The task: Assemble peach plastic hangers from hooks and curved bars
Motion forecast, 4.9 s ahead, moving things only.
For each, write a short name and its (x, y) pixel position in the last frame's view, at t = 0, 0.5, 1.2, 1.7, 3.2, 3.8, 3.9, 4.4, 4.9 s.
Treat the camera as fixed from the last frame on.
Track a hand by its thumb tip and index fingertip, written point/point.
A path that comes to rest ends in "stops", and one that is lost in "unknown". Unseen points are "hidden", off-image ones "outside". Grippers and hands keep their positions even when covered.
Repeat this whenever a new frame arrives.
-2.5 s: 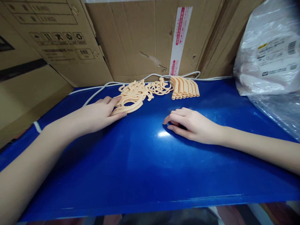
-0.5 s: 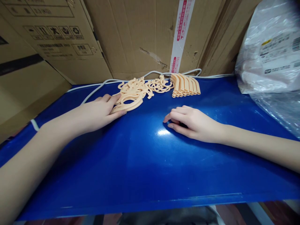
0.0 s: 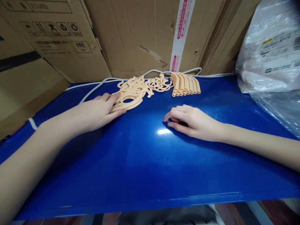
folded peach plastic hanger: (127, 103) (127, 103) (126, 102) (125, 102) (155, 120) (155, 120) (154, 120) (154, 121) (149, 120)
left hand: (127, 109)/(121, 95) (127, 109)/(119, 95) (127, 110)/(119, 95) (121, 111)/(119, 91) (142, 130)/(155, 105) (143, 131)/(155, 107) (142, 131)/(154, 106) (141, 131)/(154, 106) (138, 129)/(150, 111)
right hand: (169, 124)/(166, 123) (169, 125)/(165, 124) (170, 126)/(166, 125) (171, 125)/(164, 122) (169, 135)/(162, 111) (169, 134)/(163, 115) (169, 134)/(163, 116) (168, 134)/(164, 116) (168, 137)/(161, 111)

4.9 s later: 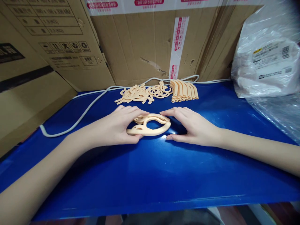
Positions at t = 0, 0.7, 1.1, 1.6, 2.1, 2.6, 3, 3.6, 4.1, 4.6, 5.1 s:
folded peach plastic hanger: (149, 126) (123, 111) stops
pair of curved peach bars: hidden hidden hidden hidden hidden hidden (191, 87) (197, 89) (189, 122) (166, 133) (166, 132)
left hand: (139, 134)/(150, 117) (121, 118)/(123, 101) (122, 118)/(123, 98) (158, 138)/(165, 122) (156, 137)/(163, 124) (156, 137)/(163, 124) (155, 137)/(162, 125) (154, 138)/(162, 125) (172, 150)/(164, 125) (158, 135)/(157, 132) (158, 134)/(158, 133)
right hand: (167, 141)/(160, 117) (168, 137)/(164, 127) (168, 136)/(166, 127) (168, 128)/(165, 121) (168, 128)/(163, 123) (167, 129)/(163, 123) (197, 72)/(196, 71) (191, 86)/(196, 82) (199, 125)/(196, 122) (172, 134)/(171, 134) (169, 135)/(168, 132)

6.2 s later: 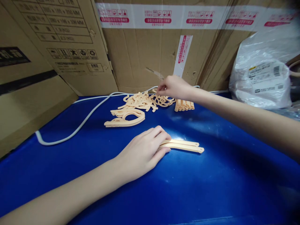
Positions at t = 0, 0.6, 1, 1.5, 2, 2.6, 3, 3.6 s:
peach plastic hook: (157, 92) (191, 120) (185, 123) (180, 127) stops
left hand: (169, 148)/(171, 145) (173, 150)/(175, 147) (173, 149)/(176, 145) (173, 149)/(177, 145) (172, 150)/(178, 146) (173, 150)/(179, 145) (177, 149)/(178, 138) unknown
right hand: (158, 94)/(158, 94) (191, 133)/(194, 133) (192, 133)/(192, 134) (192, 135)/(190, 135) (193, 136)/(189, 136) (192, 136)/(188, 136) (197, 126)/(191, 125) (201, 125)/(195, 125)

